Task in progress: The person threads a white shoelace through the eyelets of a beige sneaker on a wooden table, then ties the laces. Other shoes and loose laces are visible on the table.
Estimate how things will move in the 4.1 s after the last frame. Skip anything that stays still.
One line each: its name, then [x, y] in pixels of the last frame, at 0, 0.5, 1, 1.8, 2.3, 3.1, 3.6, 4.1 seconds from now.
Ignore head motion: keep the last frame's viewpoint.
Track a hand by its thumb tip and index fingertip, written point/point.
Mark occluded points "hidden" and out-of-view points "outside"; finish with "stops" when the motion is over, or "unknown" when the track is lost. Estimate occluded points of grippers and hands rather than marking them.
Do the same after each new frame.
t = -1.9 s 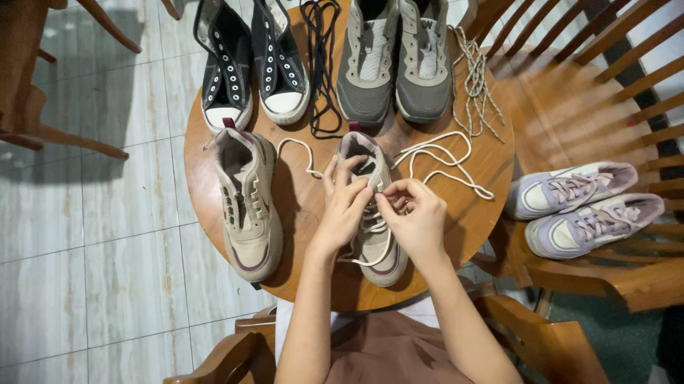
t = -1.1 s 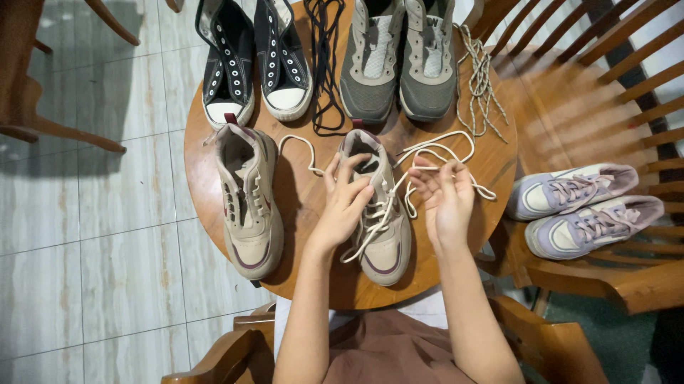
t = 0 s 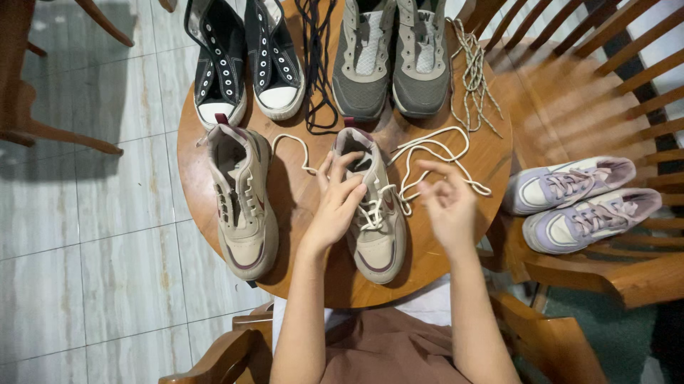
white shoelace: [381, 203] [384, 200] [382, 196] [365, 211] [365, 211] [365, 211] [365, 211] [366, 205]
left hand: [364, 188]/[368, 189] [364, 188]/[368, 188] [365, 188]/[368, 185] [354, 197]/[353, 186] [349, 197]/[350, 188] [341, 188]/[347, 168] [344, 189]/[347, 162] [320, 196]/[321, 205]
right hand: [422, 186]/[425, 170] [413, 179]/[408, 178] [442, 171]/[438, 169] [373, 183]/[366, 177] [363, 188]/[368, 174] [355, 183]/[360, 173] [366, 180]/[361, 172] [430, 175]/[438, 182]

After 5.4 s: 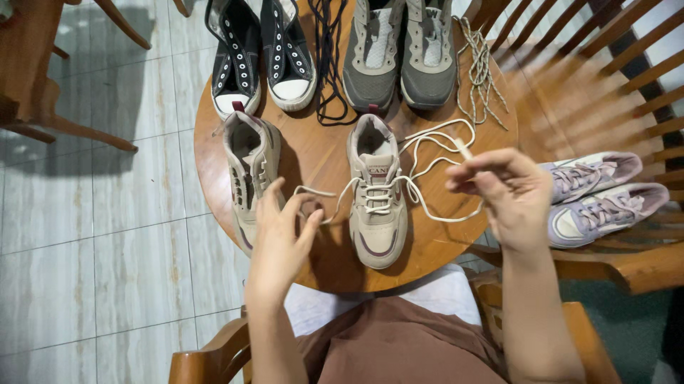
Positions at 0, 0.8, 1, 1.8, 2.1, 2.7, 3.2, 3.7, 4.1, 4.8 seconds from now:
white shoelace: [387, 192] [392, 189] [390, 187] [378, 197] [397, 195] [404, 181] [404, 181] [405, 178] [403, 178] [398, 183]
left hand: [319, 210]/[310, 197] [339, 187]/[339, 199] [310, 200]/[316, 222] [379, 222]/[386, 244] [406, 236]/[388, 243] [395, 193]/[392, 191] [401, 186]/[395, 187] stops
right hand: [476, 168]/[469, 158] [560, 133]/[543, 137] [532, 130]/[530, 124] [398, 200]/[394, 197] [439, 186]/[430, 184] [424, 181]/[422, 175] [407, 187]/[409, 178] [408, 177]/[411, 165] [409, 176]/[410, 165] [404, 183]/[403, 178]

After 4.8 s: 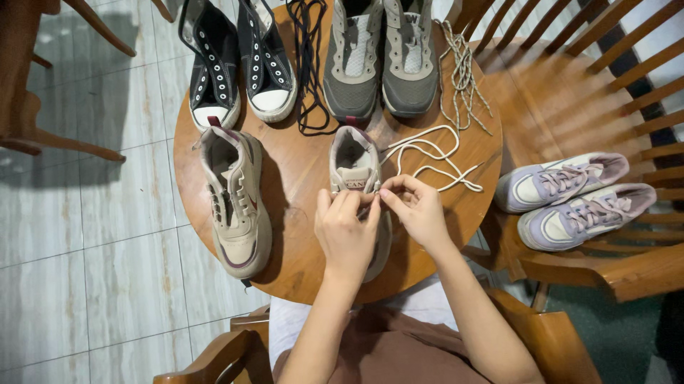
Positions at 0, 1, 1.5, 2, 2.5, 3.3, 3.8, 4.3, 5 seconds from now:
left hand: [376, 198]/[368, 203] [376, 193]/[369, 196] [377, 195]/[371, 196] [377, 193]/[372, 195] [377, 191]/[370, 196] [378, 192]/[370, 197] [378, 192]/[370, 197] [380, 193]/[372, 197] [368, 198]/[361, 187]

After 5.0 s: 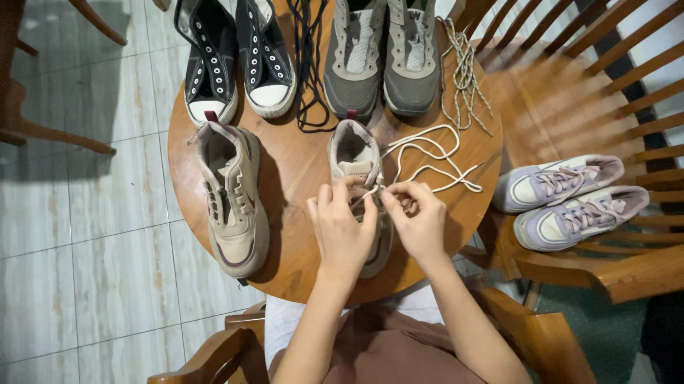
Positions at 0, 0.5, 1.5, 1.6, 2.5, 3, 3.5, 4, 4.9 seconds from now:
white shoelace: [371, 195] [373, 196] [382, 182] [381, 181] [384, 188] [380, 189] stops
left hand: [369, 195]/[362, 183] [379, 201]/[375, 175] [379, 179]/[377, 170] [377, 183]/[372, 176] [381, 188]/[373, 187] [380, 187]/[373, 186] [381, 186]/[374, 186] [378, 189]/[374, 184] [374, 196]/[367, 190]
right hand: [386, 194]/[390, 191] [383, 188]/[383, 190] [385, 186]/[388, 187] [384, 185]/[388, 186] [388, 172]/[392, 165] [384, 172]/[389, 169] [387, 179]/[392, 174] [384, 174]/[384, 168] [394, 165]/[394, 160]

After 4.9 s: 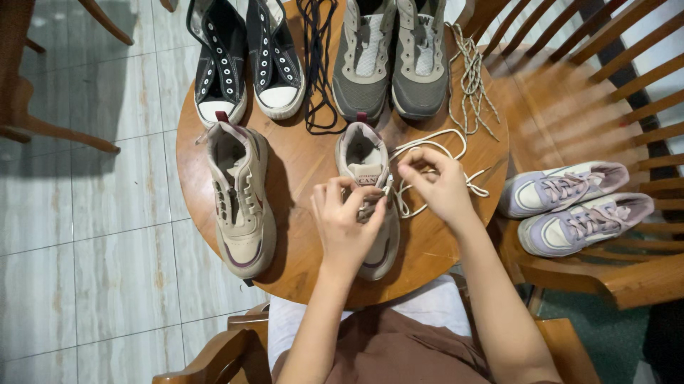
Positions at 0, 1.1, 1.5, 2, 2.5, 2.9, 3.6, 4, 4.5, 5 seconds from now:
left hand: [382, 200]/[376, 193] [388, 193]/[380, 192] [383, 202]/[361, 174] [379, 214]/[356, 183] [374, 212]/[356, 185] [369, 197]/[360, 191] [370, 207]/[356, 167] [352, 199]/[347, 169] [355, 202]/[352, 172] [359, 202]/[359, 172]
right hand: [401, 169]/[401, 164] [390, 172]/[390, 173] [408, 150]/[405, 154] [489, 125]/[480, 126] [480, 138]/[488, 131] [399, 175]/[397, 166] [423, 149]/[420, 147] [415, 156]/[412, 145] [423, 166]/[436, 145] [408, 199]/[408, 207]

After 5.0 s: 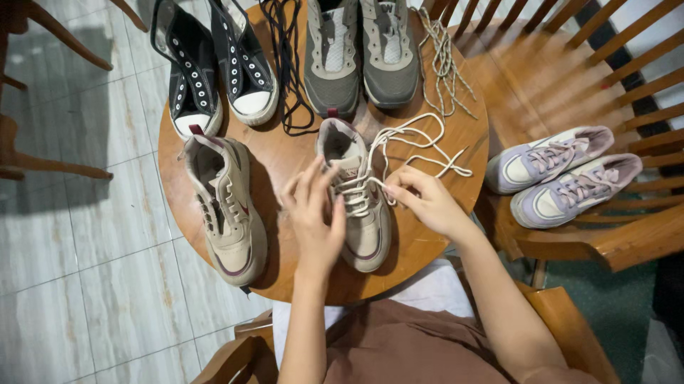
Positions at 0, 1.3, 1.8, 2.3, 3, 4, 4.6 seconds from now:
white shoelace: [367, 186] [350, 193] [347, 208] [344, 211] [339, 211] [334, 201] [335, 198]
left hand: [339, 198]/[334, 168] [336, 217]/[334, 212] [332, 201]/[331, 200] [335, 206]/[331, 201] [322, 194]/[313, 183] stops
right hand: [388, 189]/[390, 197] [344, 221]/[351, 222] [336, 190]/[336, 182] [334, 198]/[338, 191] [333, 195]/[332, 187] [330, 196]/[339, 194] [329, 200]/[336, 201]

